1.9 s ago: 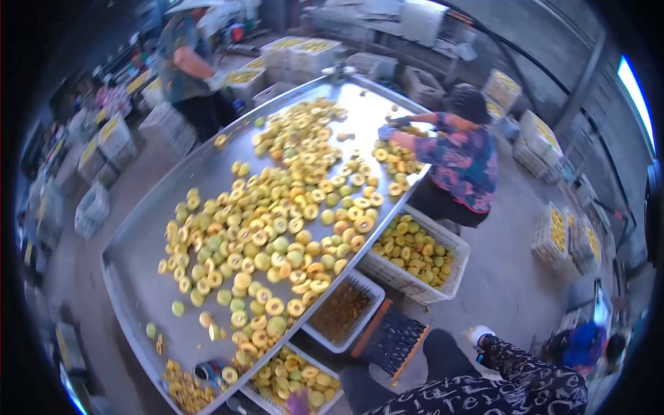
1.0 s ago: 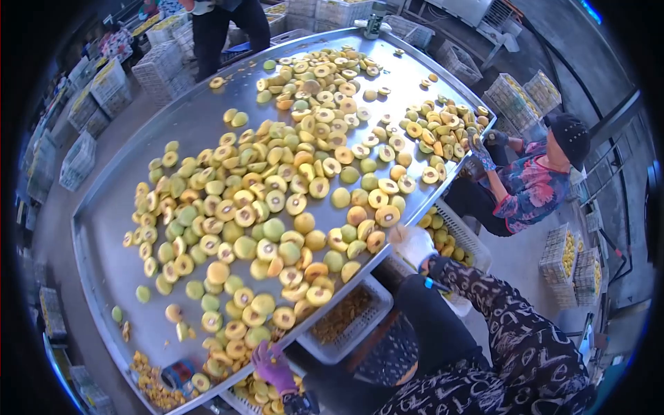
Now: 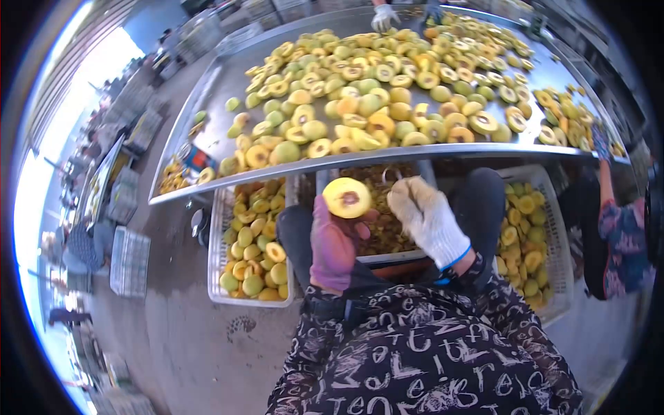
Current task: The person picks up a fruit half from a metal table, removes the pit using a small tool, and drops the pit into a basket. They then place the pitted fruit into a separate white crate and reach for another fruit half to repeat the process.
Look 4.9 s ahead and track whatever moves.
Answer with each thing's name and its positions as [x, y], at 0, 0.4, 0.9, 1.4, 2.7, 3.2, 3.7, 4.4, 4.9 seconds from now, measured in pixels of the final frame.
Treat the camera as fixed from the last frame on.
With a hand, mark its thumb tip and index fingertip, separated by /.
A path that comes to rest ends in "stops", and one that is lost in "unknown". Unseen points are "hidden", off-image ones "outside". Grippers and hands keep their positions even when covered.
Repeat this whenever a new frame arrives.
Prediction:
small metal pitting tool: [391, 177] [392, 192] [425, 161] [387, 187] hidden hidden hidden [383, 144] [365, 180]
yellow peach half: [347, 197] [391, 187] [407, 162] [390, 177] [355, 196] hidden hidden hidden hidden
orange-yellow peach half: [461, 136] [461, 136] [461, 136] [461, 136] [461, 136] [461, 136] [451, 137] [368, 159] [361, 174]
left hand: [316, 195]/[353, 189] [370, 174]/[381, 165] [382, 149]/[395, 149] [367, 157]/[379, 160] [346, 177]/[352, 187] [268, 170]/[267, 173] [403, 144]/[412, 147] [346, 139]/[365, 139] [329, 153]/[361, 157]
right hand: [386, 204]/[391, 202] [394, 207]/[401, 211] [409, 170]/[410, 174] [384, 201]/[395, 206] [362, 204]/[378, 215] [369, 209]/[375, 219] [454, 137]/[456, 126] [381, 161]/[392, 163] [365, 195]/[381, 190]

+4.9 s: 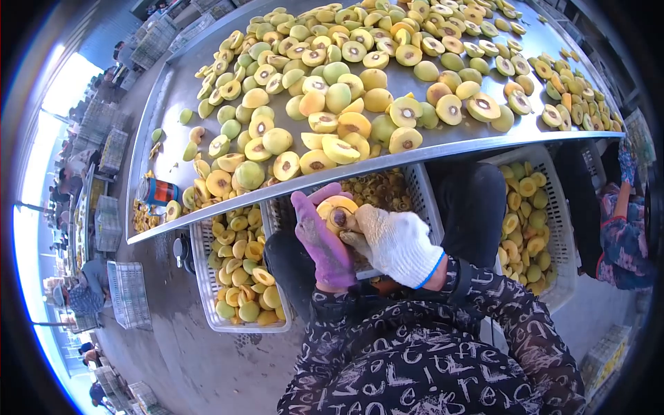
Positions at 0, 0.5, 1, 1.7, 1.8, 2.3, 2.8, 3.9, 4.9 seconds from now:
small metal pitting tool: [343, 218] [339, 212] [321, 227] hidden hidden hidden [337, 206] hidden hidden
orange-yellow peach half: [337, 215] [331, 214] [316, 216] [316, 216] [321, 217] [317, 232] [225, 277] hidden hidden
left hand: [292, 198]/[334, 189] [300, 192]/[334, 191] [293, 214]/[300, 201] [294, 209]/[299, 199] [297, 210]/[307, 199] [304, 220]/[308, 222] [215, 273]/[217, 272] [257, 299]/[248, 288] [242, 269]/[247, 249]
right hand: [346, 239]/[364, 227] [339, 231]/[353, 231] [325, 238]/[339, 258] [325, 246]/[333, 250] [337, 253]/[341, 256] [322, 246]/[320, 258] [349, 211]/[361, 225] [343, 222]/[362, 230] [401, 56]/[410, 49]

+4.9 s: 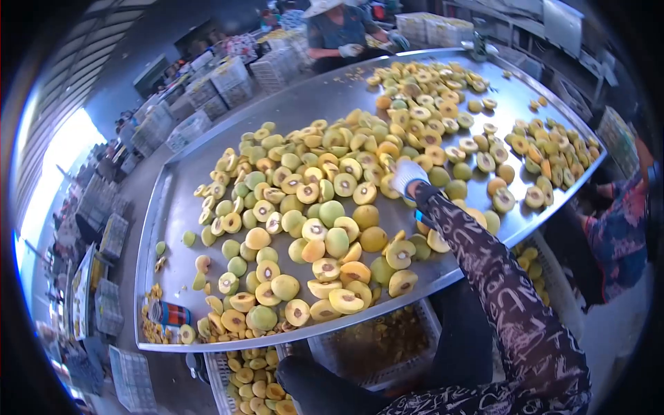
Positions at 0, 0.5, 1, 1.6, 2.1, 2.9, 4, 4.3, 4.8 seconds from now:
small metal pitting tool: hidden hidden [374, 360] [373, 342] [352, 361] [358, 350] [345, 363] [341, 372] [345, 379]
yellow peach half: [392, 184] [348, 352] [363, 360] [350, 360] [350, 361] hidden hidden hidden hidden
yellow peach half: [298, 312] [298, 312] [298, 312] [298, 312] [298, 312] [298, 312] [336, 364] [333, 371] [344, 367]
left hand: [266, 395]/[267, 376] [317, 358]/[342, 330] [338, 360]/[351, 340] [317, 364]/[337, 342] [322, 353]/[343, 348] [279, 373]/[267, 376] [296, 354]/[333, 345] [295, 365]/[325, 351] [324, 365]/[332, 355]
right hand: [389, 182]/[396, 171] [355, 349]/[360, 332] [376, 376]/[388, 364] [357, 359]/[365, 360] [353, 373]/[367, 368] [367, 358]/[377, 373] [349, 378]/[357, 369] [345, 385]/[356, 375] [356, 380]/[367, 392]

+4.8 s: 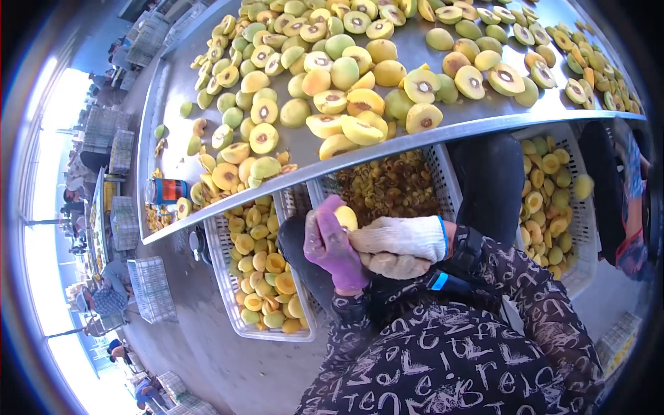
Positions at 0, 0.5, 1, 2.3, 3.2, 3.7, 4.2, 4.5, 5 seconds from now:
small metal pitting tool: [343, 236] [346, 247] [369, 194] [324, 227] [318, 228] [321, 233] [313, 242] [315, 250] [325, 246]
yellow peach half: [343, 220] [337, 243] hidden hidden hidden hidden hidden hidden hidden
yellow peach half: [326, 126] [326, 126] [325, 119] [312, 232] [306, 235] [311, 236] [308, 239] [318, 244] [322, 245]
left hand: [317, 212]/[330, 201] [309, 229]/[323, 228] [327, 125]/[313, 122] [255, 227]/[289, 218] [262, 229]/[291, 210] [261, 226]/[294, 209] [285, 232]/[287, 217] [286, 234]/[298, 220] [283, 233]/[325, 219]
right hand: [357, 239]/[370, 259] [365, 249]/[373, 256] [373, 201]/[380, 207] [332, 248]/[344, 239] [321, 246]/[333, 241] [318, 243]/[331, 242] [315, 250]/[337, 275] [316, 264]/[342, 281] [325, 259]/[338, 281]

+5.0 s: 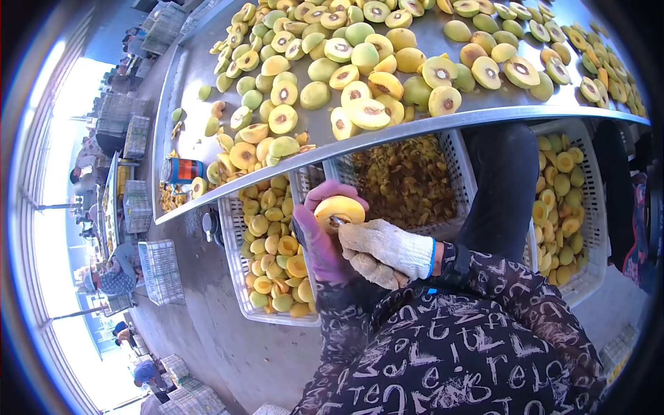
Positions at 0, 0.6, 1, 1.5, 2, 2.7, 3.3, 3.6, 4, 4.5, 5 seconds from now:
small metal pitting tool: [340, 221] [354, 198] [361, 186] [377, 178] [394, 171] [339, 194] [368, 186] [370, 187] [365, 189] [362, 207] [359, 224]
yellow peach half: [339, 214] [339, 219] [316, 227] hidden hidden hidden hidden hidden hidden hidden hidden
yellow peach half: [343, 77] [343, 77] [343, 77] [343, 77] [305, 85] [336, 185] [280, 223] hidden hidden hidden hidden
yellow peach half: [341, 122] [341, 122] [341, 122] [341, 122] [341, 122] [341, 122] [341, 122] [341, 122] [306, 128] [336, 208] [352, 223]
left hand: [300, 204]/[342, 194] [301, 201]/[331, 192] [294, 224]/[292, 215] [330, 87]/[307, 84] [308, 74]/[317, 77] [301, 178]/[317, 162] [256, 214]/[265, 210] [303, 130]/[278, 116] [276, 117]/[306, 106] [293, 217]/[312, 185] [307, 211]/[336, 199]
right hand: [340, 234]/[352, 258] [384, 208]/[400, 222] [347, 208]/[360, 215] [402, 151]/[400, 173] [393, 183]/[401, 188] [343, 217]/[354, 209] [381, 186]/[389, 208] [376, 194]/[387, 201] [372, 203]/[376, 202] [362, 209]/[373, 212] [360, 246]/[379, 232]

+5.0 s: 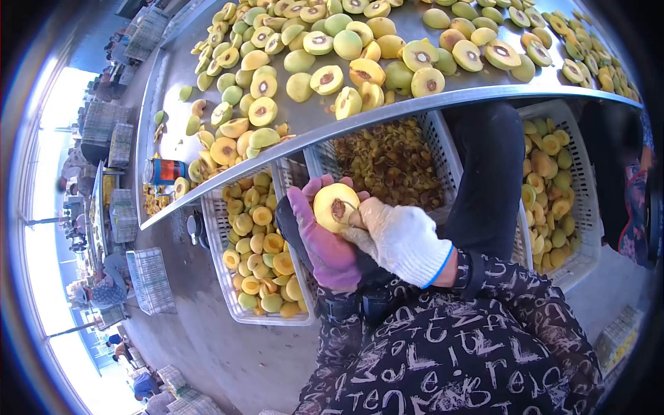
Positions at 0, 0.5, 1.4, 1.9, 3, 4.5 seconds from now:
small metal pitting tool: [343, 209] [343, 207] [366, 174] [375, 161] [325, 179] [357, 169]
yellow peach half: [327, 80] [327, 80] [327, 80] [333, 80] [310, 174] hidden
left hand: [288, 198]/[318, 184] [291, 191]/[324, 180] [240, 229]/[237, 228] [339, 95]/[329, 80] [258, 169]/[303, 149] [223, 184]/[203, 180]
right hand: [346, 231]/[364, 217] [342, 221]/[363, 219] [361, 170]/[371, 185] [374, 165]/[380, 173] [323, 203]/[343, 193] [366, 174]/[372, 196]

